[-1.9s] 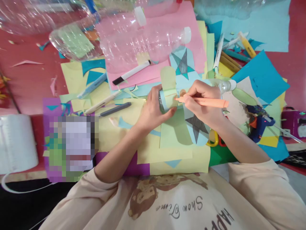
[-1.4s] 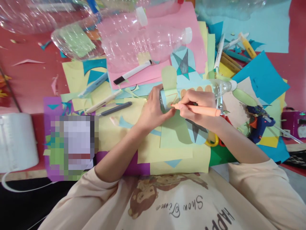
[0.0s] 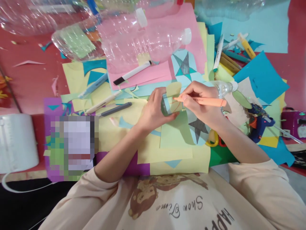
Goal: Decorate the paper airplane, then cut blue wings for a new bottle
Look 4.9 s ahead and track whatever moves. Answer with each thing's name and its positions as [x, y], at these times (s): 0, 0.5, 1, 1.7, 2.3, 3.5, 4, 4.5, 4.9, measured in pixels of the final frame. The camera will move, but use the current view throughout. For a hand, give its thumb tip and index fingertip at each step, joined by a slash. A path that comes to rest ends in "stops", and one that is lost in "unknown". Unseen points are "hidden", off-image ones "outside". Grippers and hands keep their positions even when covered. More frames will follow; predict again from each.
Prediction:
orange marker: [202, 101] [200, 105] [198, 109] [201, 99] [206, 98] [199, 102] [200, 101] stops
right hand: [182, 99]/[186, 104] [180, 102]/[186, 109] [180, 108]/[183, 114] [180, 92]/[190, 103] [184, 95]/[199, 104] [176, 99]/[184, 107] [181, 99]/[193, 108] [183, 101]/[198, 107] [184, 102]/[200, 107]

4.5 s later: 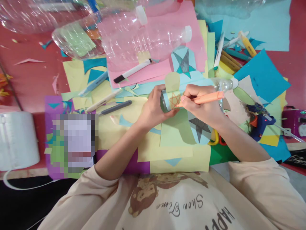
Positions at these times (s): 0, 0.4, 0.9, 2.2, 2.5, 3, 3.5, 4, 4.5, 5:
orange marker: [202, 99] [201, 100] [211, 90] [202, 93] [203, 93] [204, 92] [201, 96] stops
right hand: [183, 99]/[198, 104] [184, 100]/[200, 104] [190, 85]/[194, 90] [182, 91]/[189, 98] [183, 90]/[189, 98] [183, 89]/[191, 97] [182, 92]/[186, 100] [180, 96]/[187, 102] [182, 95]/[188, 103] [182, 95]/[190, 103]

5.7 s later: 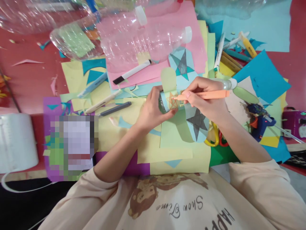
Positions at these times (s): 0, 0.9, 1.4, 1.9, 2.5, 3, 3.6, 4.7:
orange marker: [203, 96] [203, 94] [205, 95] [204, 96] [211, 91] [197, 95] [195, 99] [196, 96]
right hand: [184, 94]/[189, 101] [184, 92]/[190, 99] [184, 93]/[192, 102] [181, 94]/[192, 104] [188, 87]/[195, 97] [188, 88]/[186, 94] [184, 94]/[194, 102] [186, 91]/[192, 100]

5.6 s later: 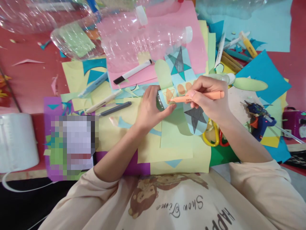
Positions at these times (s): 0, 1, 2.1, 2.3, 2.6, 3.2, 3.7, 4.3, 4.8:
orange marker: [198, 97] [198, 95] [198, 95] [198, 97] [197, 96] [203, 92] [203, 91] stops
bottle airplane with paper wings: [189, 91] [190, 95] stops
left hand: [177, 106]/[164, 94] [179, 112]/[168, 96] stops
right hand: [187, 92]/[194, 101] [185, 90]/[194, 100] [186, 91]/[194, 99] [186, 91]/[194, 100] [186, 91]/[194, 100] [192, 85]/[196, 94] [191, 83]/[200, 94] stops

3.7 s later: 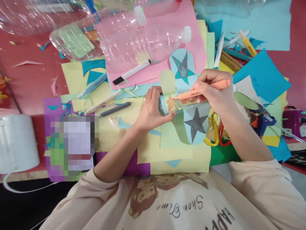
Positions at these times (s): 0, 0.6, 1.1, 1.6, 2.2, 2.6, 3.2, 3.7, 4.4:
orange marker: [202, 91] [202, 91] [204, 90] [205, 90] [210, 87] [202, 92] stops
right hand: [190, 83]/[199, 94] [188, 85]/[200, 94] [190, 85]/[201, 94] [190, 82]/[201, 93] [198, 76]/[206, 90] [189, 81]/[199, 97] [186, 89]/[197, 100] [186, 89]/[198, 100] [188, 86]/[198, 97]

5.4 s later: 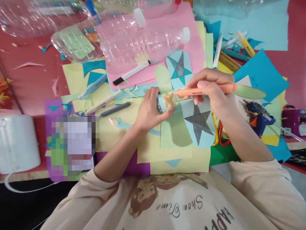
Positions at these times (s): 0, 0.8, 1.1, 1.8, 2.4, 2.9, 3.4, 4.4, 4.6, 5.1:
orange marker: [206, 91] [200, 101] [200, 100] [234, 99] [213, 90] [216, 87] [206, 81] [201, 92] [204, 90] [228, 102]
bottle airplane with paper wings: [188, 95] [188, 94] [188, 94] [182, 86] [178, 77] [178, 75] [172, 102] [163, 103] stops
left hand: [175, 109]/[161, 99] [175, 108]/[160, 99] [176, 108]/[160, 100] [169, 109]/[149, 87] [167, 125]/[168, 96] [172, 127]/[180, 109] [157, 118]/[165, 103] [171, 109]/[179, 96] [172, 109]/[185, 103] [173, 109]/[182, 101]
right hand: [194, 84]/[190, 92] [178, 98]/[186, 109] [179, 99]/[185, 108] [216, 86]/[201, 80] [194, 106]/[206, 77] [195, 97]/[216, 67] [201, 105]/[195, 78] [185, 97]/[189, 81] [186, 94]/[193, 77] [210, 102]/[206, 94]

